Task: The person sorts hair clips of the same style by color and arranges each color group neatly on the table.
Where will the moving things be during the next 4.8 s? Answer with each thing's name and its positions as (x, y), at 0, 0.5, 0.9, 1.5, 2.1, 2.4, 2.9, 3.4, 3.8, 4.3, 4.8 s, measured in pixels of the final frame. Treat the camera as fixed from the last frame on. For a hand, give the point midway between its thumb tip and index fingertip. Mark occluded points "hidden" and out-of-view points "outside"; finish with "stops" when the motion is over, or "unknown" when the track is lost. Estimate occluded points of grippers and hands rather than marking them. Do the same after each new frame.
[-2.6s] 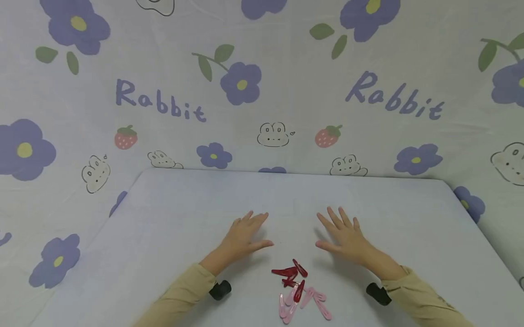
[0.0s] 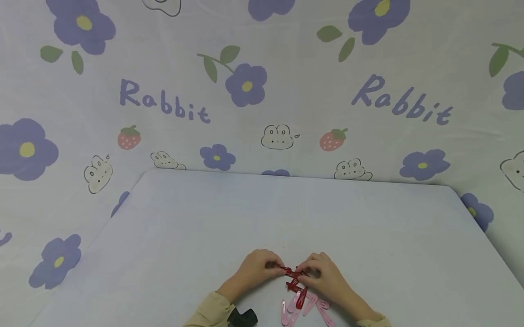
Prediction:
red snap hair clip: (286, 270) (281, 263) (282, 261) (283, 259) (267, 237) (257, 224) (251, 209) (249, 205) (248, 203) (250, 203) (252, 205)
left hand: (288, 260) (286, 255) (285, 254) (286, 253) (273, 234) (263, 221) (257, 206) stops

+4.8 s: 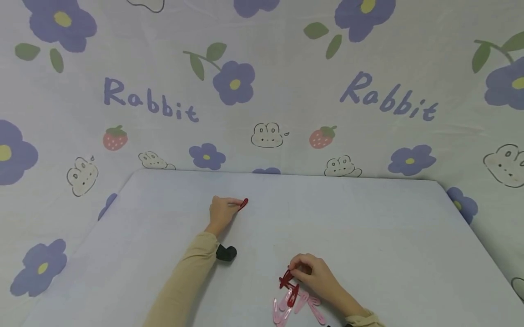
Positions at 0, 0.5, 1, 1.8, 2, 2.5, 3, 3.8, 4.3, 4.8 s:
red snap hair clip: (287, 274) (286, 276) (285, 275) (290, 268) (290, 262) (287, 253) (280, 240) (273, 219) (262, 211) (257, 205)
right hand: (292, 261) (292, 262) (291, 262) (292, 253) (290, 247) (288, 237) (284, 228) (274, 210) (267, 205) (263, 200)

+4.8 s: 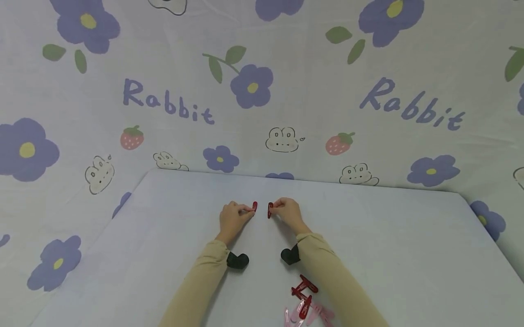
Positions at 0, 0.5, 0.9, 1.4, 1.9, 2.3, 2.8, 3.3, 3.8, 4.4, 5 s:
red snap hair clip: (299, 289) (299, 289) (299, 289) (299, 289) (299, 289) (299, 289) (299, 289) (300, 287) (299, 286) (304, 281) (306, 273)
right hand: (275, 205) (274, 205) (274, 205) (275, 205) (279, 205) (288, 215) (303, 254) (303, 269) (303, 272) (307, 266) (310, 262)

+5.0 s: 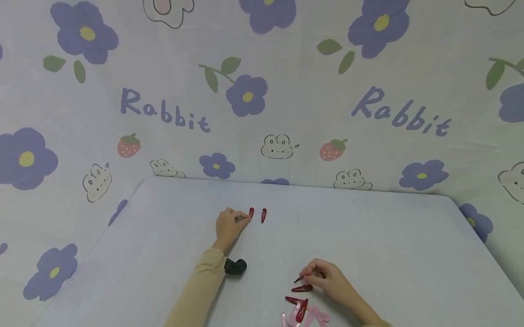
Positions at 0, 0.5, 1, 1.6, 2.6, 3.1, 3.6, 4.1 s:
red snap hair clip: (301, 277) (307, 275) (301, 256) (285, 227) (276, 215) stops
right hand: (305, 266) (306, 260) (302, 245) (289, 221) (281, 212) stops

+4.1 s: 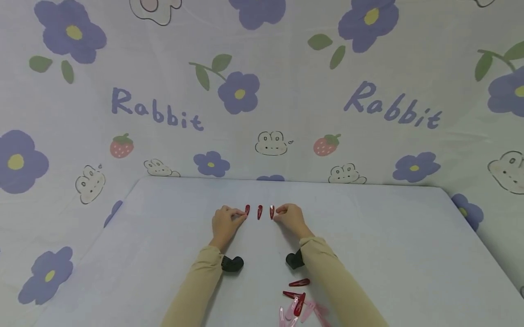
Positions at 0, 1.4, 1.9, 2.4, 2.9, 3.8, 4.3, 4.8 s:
red snap hair clip: (300, 282) (300, 282) (300, 282) (298, 284) (298, 284) (307, 280) (308, 274) (308, 273)
right hand: (278, 210) (303, 252) (304, 261) (303, 266) (302, 270) (309, 265) (307, 258) (306, 260)

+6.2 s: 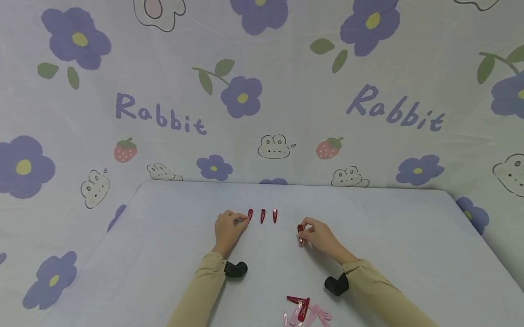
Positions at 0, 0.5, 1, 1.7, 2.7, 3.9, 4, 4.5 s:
red snap hair clip: (300, 234) (292, 219) (290, 217) (287, 214) stops
right hand: (301, 226) (294, 213) (293, 211) (290, 210) (291, 211) (292, 216) (292, 217) (292, 233)

